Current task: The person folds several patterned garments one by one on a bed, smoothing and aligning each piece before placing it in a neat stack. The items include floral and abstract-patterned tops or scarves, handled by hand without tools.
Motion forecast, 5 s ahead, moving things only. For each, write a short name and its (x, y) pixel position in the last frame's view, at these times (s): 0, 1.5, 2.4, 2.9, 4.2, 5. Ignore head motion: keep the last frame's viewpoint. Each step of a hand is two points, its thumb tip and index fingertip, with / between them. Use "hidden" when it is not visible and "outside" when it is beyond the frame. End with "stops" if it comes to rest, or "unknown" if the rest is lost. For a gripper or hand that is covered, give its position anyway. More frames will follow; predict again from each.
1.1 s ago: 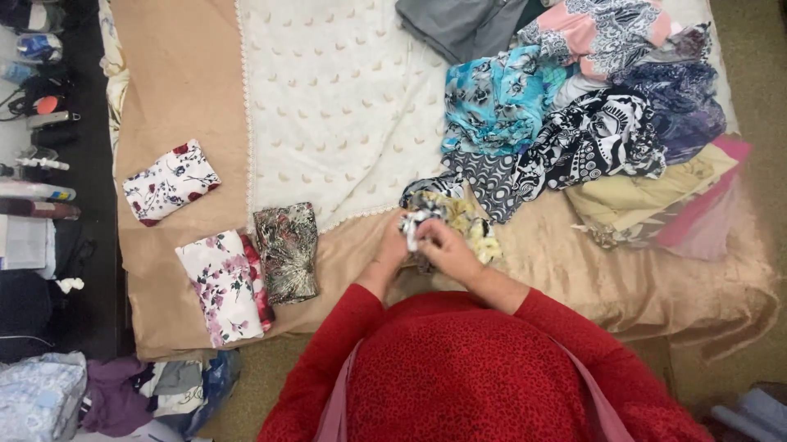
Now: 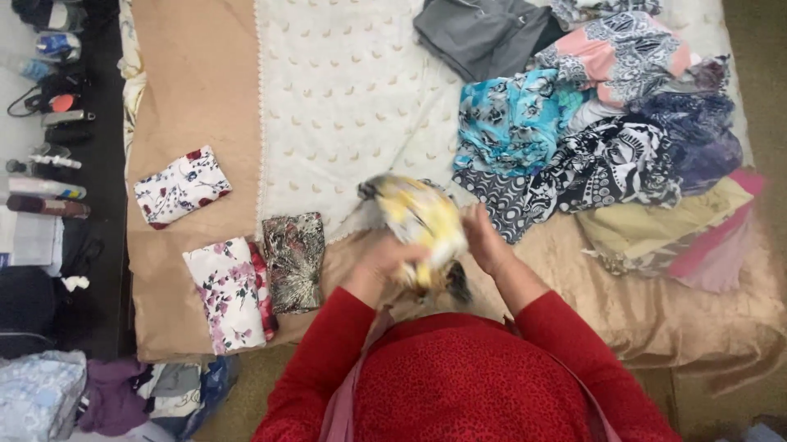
yellow, black and white patterned garment: (418, 233) (421, 231) (416, 239) (435, 250) (373, 240) (425, 297)
left hand: (443, 257)/(443, 233) (312, 208)/(295, 206) (264, 241)/(263, 241) (318, 255)/(318, 234) (268, 213)/(256, 189) (403, 316)/(384, 261)
right hand: (471, 205)/(446, 218) (545, 192)/(549, 184) (572, 225)/(579, 223) (550, 209)/(542, 211) (506, 239)/(507, 227) (485, 264)/(477, 257)

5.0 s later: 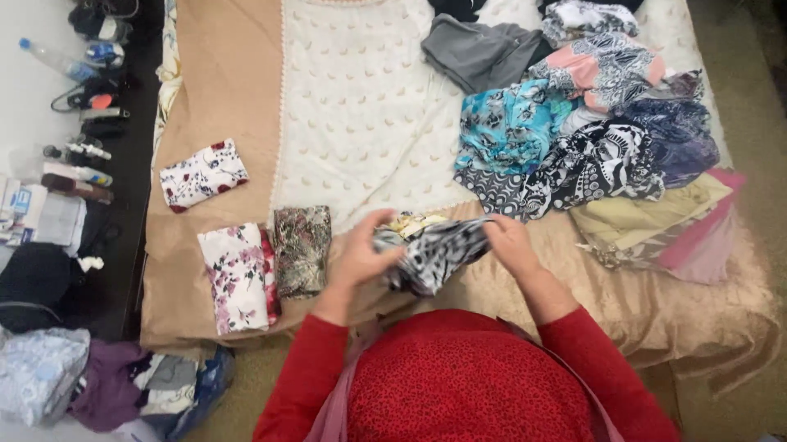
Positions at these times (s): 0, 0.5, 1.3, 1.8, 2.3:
yellow, black and white patterned garment: (428, 252) (440, 257) (312, 243) (288, 280) (281, 185)
left hand: (408, 258)/(393, 211) (432, 253)/(445, 239) (250, 222)/(240, 207) (163, 230)/(194, 221) (131, 238)/(156, 217)
right hand: (483, 227)/(476, 224) (467, 261)/(458, 225) (422, 192)/(420, 156) (374, 236)/(379, 244) (389, 76)/(390, 69)

